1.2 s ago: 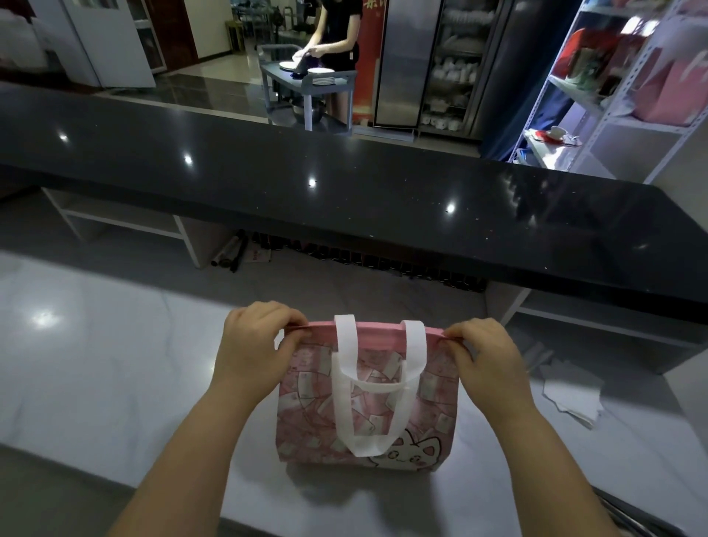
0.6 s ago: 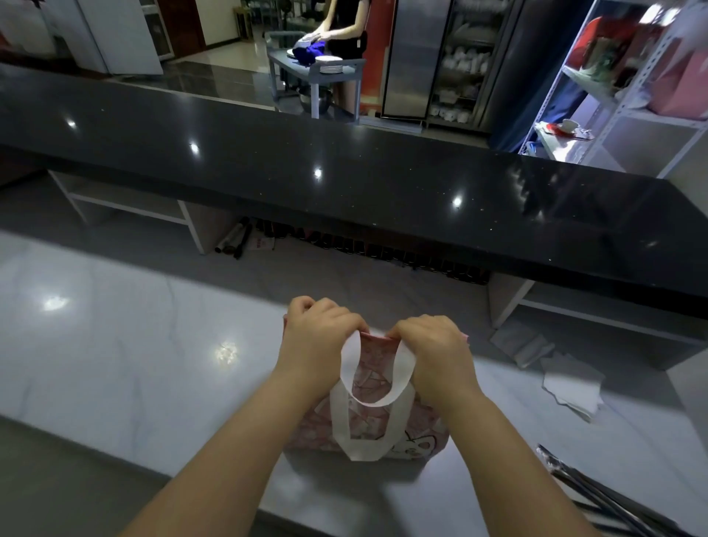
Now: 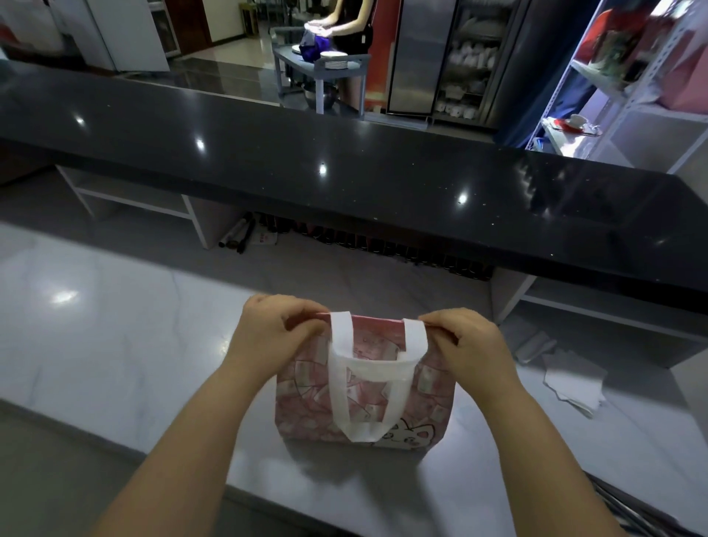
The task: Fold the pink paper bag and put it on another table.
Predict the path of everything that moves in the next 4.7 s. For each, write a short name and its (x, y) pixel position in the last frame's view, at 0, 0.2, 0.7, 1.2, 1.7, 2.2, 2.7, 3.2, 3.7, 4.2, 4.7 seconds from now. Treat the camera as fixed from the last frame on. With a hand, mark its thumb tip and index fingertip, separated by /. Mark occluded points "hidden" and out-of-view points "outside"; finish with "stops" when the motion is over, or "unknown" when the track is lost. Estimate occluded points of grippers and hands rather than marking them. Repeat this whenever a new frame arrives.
pink cat-print bag with white handles: (365, 382) (364, 379) (361, 353) (359, 350) (355, 344) (188, 307) outside outside outside outside outside
left hand: (319, 323)/(329, 316) (297, 316)/(306, 313) (289, 351)/(282, 332) (283, 374)/(280, 356) (284, 391)/(283, 380) (113, 396)/(106, 385) outside outside outside outside outside
right hand: (432, 331)/(420, 323) (443, 329)/(431, 325) (435, 357)/(438, 335) (426, 375)/(423, 358) (410, 399)/(408, 383) (283, 333)/(274, 316) outside outside outside outside outside

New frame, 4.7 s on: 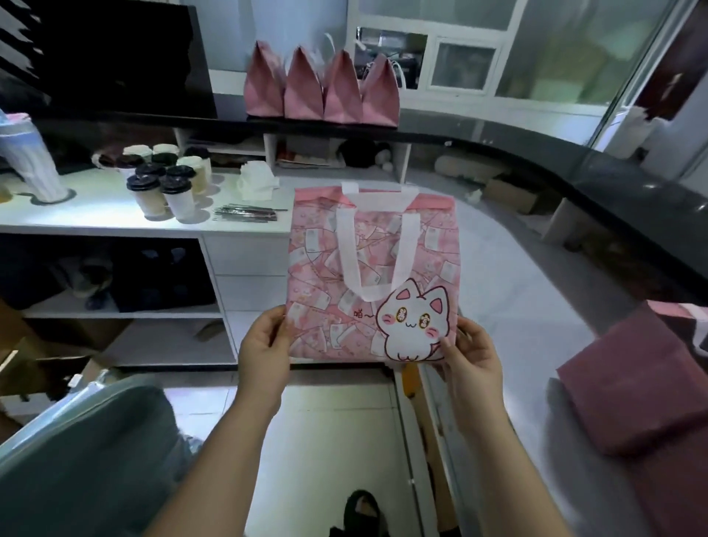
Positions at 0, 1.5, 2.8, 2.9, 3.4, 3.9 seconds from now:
pink cat-print bag with white handles: (372, 276) (418, 69) (431, 93) (432, 95) (420, 94) (415, 90)
left hand: (293, 319)/(296, 306) (396, 93)/(397, 85) (425, 106)/(423, 98) (424, 116)/(420, 107) (407, 116)/(404, 111) (402, 111)/(394, 105)
right hand: (440, 336)/(447, 319) (415, 97)/(433, 86) (434, 111)/(438, 99) (436, 115)/(439, 104) (429, 118)/(430, 113) (422, 115)/(424, 108)

